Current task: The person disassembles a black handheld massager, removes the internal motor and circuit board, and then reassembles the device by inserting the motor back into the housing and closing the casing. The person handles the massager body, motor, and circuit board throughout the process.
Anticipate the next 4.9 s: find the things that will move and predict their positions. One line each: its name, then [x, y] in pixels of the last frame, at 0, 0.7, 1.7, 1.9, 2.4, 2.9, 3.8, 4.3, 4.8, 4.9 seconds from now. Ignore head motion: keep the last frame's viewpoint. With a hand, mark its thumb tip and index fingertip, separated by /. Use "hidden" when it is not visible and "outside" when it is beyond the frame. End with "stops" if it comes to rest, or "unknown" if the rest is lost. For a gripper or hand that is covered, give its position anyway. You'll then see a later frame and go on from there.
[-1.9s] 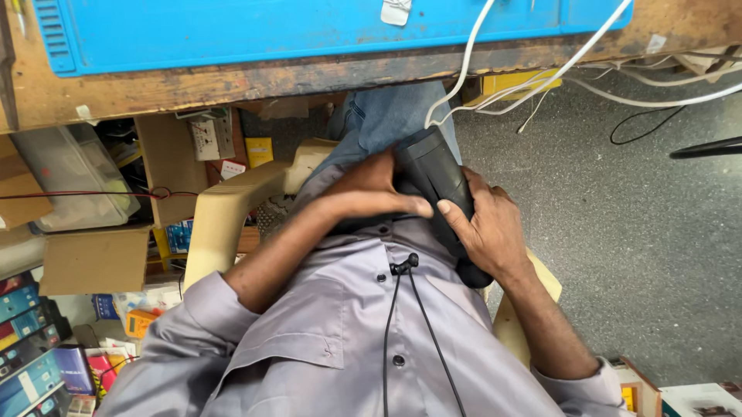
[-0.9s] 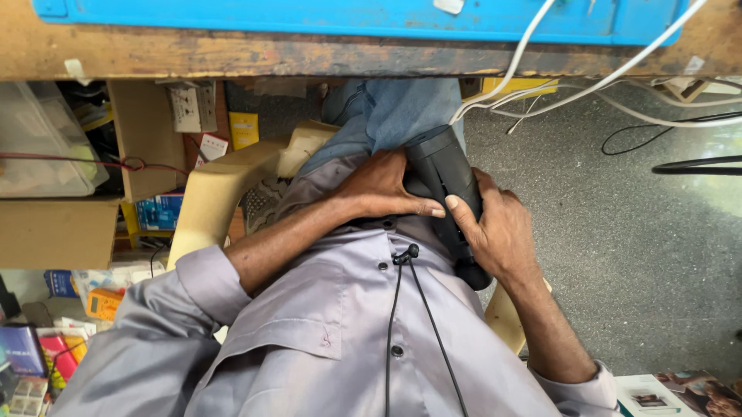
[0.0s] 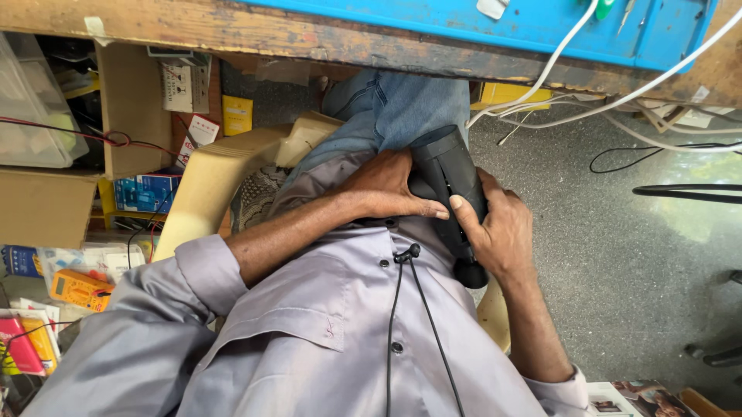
black massager body: [438, 195] [437, 189] [408, 112] [410, 100] [419, 82] [422, 88] outside [422, 33] [419, 82] [433, 17]
black casing cover: [461, 176] [460, 169] [468, 48] [467, 37] [483, 12] [476, 15] outside outside outside outside
round cap with green circuit board: [435, 137] [440, 123] outside outside outside outside outside outside outside outside
left hand: [439, 217]/[417, 158] [426, 139]/[429, 118] [431, 118]/outside [421, 96]/outside [435, 76]/outside [423, 75]/outside unknown
right hand: [455, 199]/[475, 169] [447, 186]/[464, 159] [448, 102]/[470, 31] [449, 93]/[471, 37] [464, 62]/[476, 11] [460, 65]/outside outside [528, 51]/outside [499, 101]/[476, 7] [530, 48]/outside

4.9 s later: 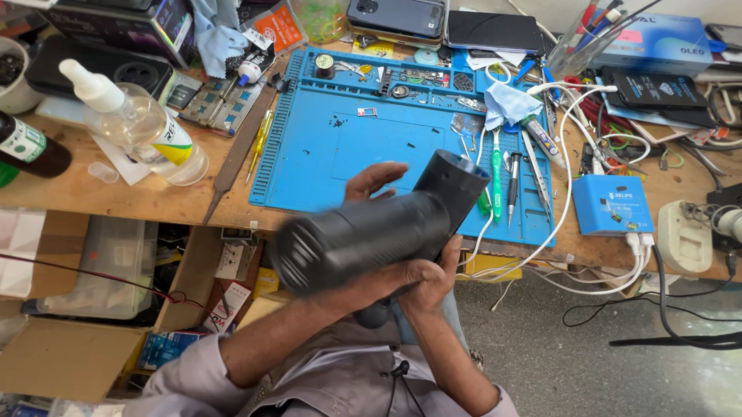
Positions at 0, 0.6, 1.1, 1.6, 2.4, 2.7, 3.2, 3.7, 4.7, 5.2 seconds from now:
black massager body: [406, 229] [379, 204] [377, 216] [360, 200] [339, 185] [342, 189] [347, 188] [352, 192] [367, 197] [370, 196]
black casing cover: [466, 203] [419, 192] [418, 193] [395, 192] [376, 203] [375, 208] [378, 213] [380, 214] [392, 209] [394, 202]
round cap with green circuit board: [461, 164] [402, 140] [395, 151] [375, 130] [388, 156] [389, 160] [394, 167] [395, 167] [400, 170] [401, 169]
metal pry tool with yellow label: [453, 183] [453, 183] [453, 183] [453, 183] [453, 183] [443, 185] [458, 169] [437, 168] [408, 209] [416, 198]
left hand: [444, 287]/[425, 220] [407, 248]/[402, 209] [405, 245]/[396, 210] [378, 216]/[388, 199] [356, 227]/[346, 202] [353, 228]/[344, 201] [356, 228]/[337, 215] [364, 228]/[335, 215] [366, 237]/[341, 223] [368, 235]/[343, 223]
right hand: [461, 243]/[432, 218] [410, 218]/[422, 189] [414, 216]/[422, 194] [410, 241]/[432, 184] [442, 196]/[468, 150] [450, 204]/[458, 185] [451, 182]/[463, 169] [422, 174]/[445, 164] [407, 200]/[406, 187] [408, 183]/[416, 183]

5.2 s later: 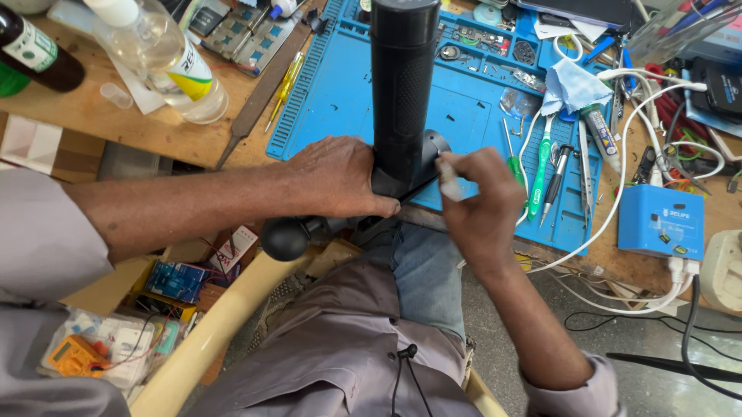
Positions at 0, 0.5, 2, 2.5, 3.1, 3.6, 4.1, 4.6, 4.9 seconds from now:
black massager body: [397, 169] [399, 166] [386, 155] [388, 178] [385, 162] [355, 131] [378, 131] [352, 139] [361, 141]
black casing cover: [422, 180] hidden [418, 176] [419, 205] [425, 172] [389, 148] [415, 145] [390, 157] [396, 158]
round cap with green circuit board: [436, 144] [437, 143] [442, 136] [441, 145] [431, 107] [388, 72] [417, 72] [387, 79] [398, 86]
metal pry tool with yellow label: [448, 180] [415, 193] [483, 179] stops
left hand: [388, 211]/[362, 193] [396, 215]/[365, 189] [388, 193]/[371, 172] [392, 221]/[390, 172] [391, 199]/[392, 150] [373, 159]/[381, 131] [383, 163]/[401, 143] [363, 160]/[365, 142] [370, 162]/[369, 135]
right hand: [442, 161]/[451, 163] [433, 180]/[427, 164] [484, 190]/[527, 139] [401, 202]/[440, 124] [446, 183]/[448, 160] outside outside outside outside

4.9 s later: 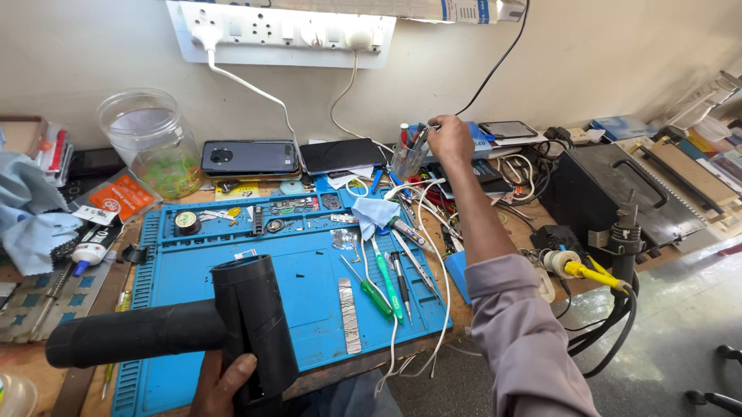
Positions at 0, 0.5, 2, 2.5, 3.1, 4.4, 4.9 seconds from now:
black massager body: [226, 330] [236, 321] [246, 309] outside outside outside outside
black casing cover: [269, 327] [277, 317] [282, 298] outside outside outside outside
round cap with green circuit board: [241, 265] [252, 254] [250, 242] outside outside [381, 390] [379, 390]
left hand: [243, 348]/[233, 318] [248, 345]/[262, 306] [252, 330]/[277, 316] outside outside [389, 392]/[388, 385] outside/[363, 398]
right hand: [425, 118]/[424, 114] [458, 121]/[453, 124] [258, 364]/[271, 307] outside/[347, 401] outside outside/[408, 409] outside/[414, 413]

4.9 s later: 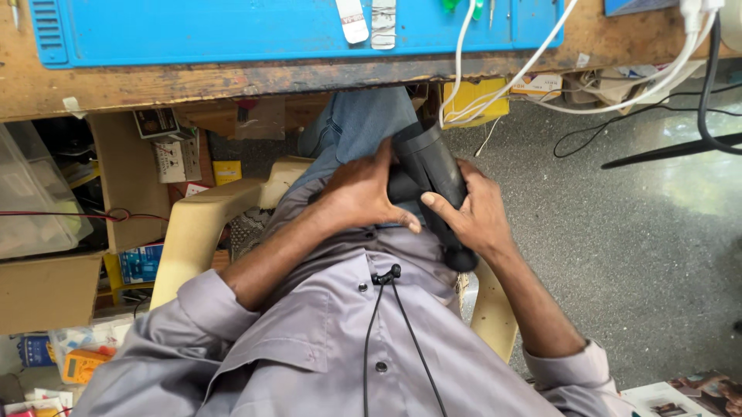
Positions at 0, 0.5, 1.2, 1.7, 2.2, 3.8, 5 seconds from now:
black massager body: [417, 191] [414, 203] [416, 204] [421, 219] [419, 211] [390, 182] outside
black casing cover: [441, 168] [438, 180] [442, 179] [427, 175] [452, 166] hidden [128, 236]
round cap with green circuit board: [413, 131] [410, 147] [413, 147] [391, 160] [417, 138] [341, 122] outside
left hand: [413, 218]/[393, 137] [398, 223]/[388, 172] [403, 224]/[393, 171] [410, 229]/[408, 180] [412, 231]/[405, 182] [308, 141]/[324, 106] [44, 138]/outside
right hand: [426, 198]/[448, 164] [426, 211]/[442, 178] [431, 203]/[449, 180] [464, 158]/[468, 153] [493, 151]/[452, 174] [422, 234]/[442, 181] [352, 70]/[355, 14]

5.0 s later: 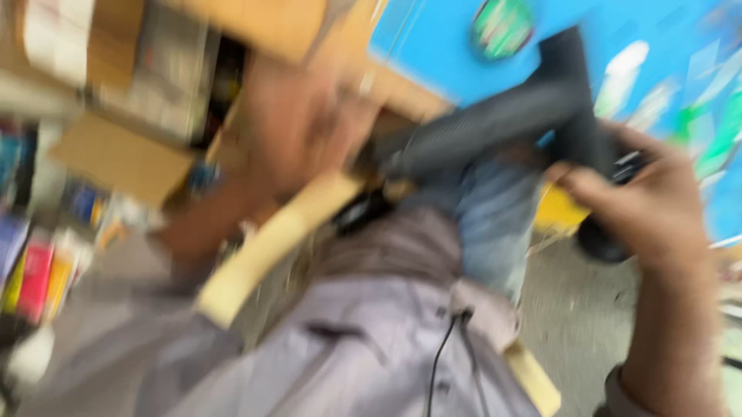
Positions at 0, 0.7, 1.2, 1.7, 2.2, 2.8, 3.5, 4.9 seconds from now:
black massager body: [556, 104] [555, 84] [552, 83] [549, 86] [536, 100] [544, 97] [520, 148] [484, 181]
black casing cover: [362, 211] [341, 236] [329, 251] outside outside stops
round cap with green circuit board: [502, 28] [502, 28] [502, 28] [502, 28] [495, 5] [493, 2] [472, 43] hidden
left hand: [363, 118]/[362, 72] [397, 203]/[403, 189] [338, 250]/[355, 229] outside [447, 37]/[473, 11] [457, 37]/[471, 2] [437, 36]/outside [450, 228]/[459, 131]
right hand: [556, 175]/[578, 136] [569, 142]/[577, 82] [635, 149]/[696, 72] [635, 206]/[688, 160] [653, 207]/[687, 189] [610, 197]/[685, 143] [591, 193]/[634, 173] [510, 228]/[577, 187]

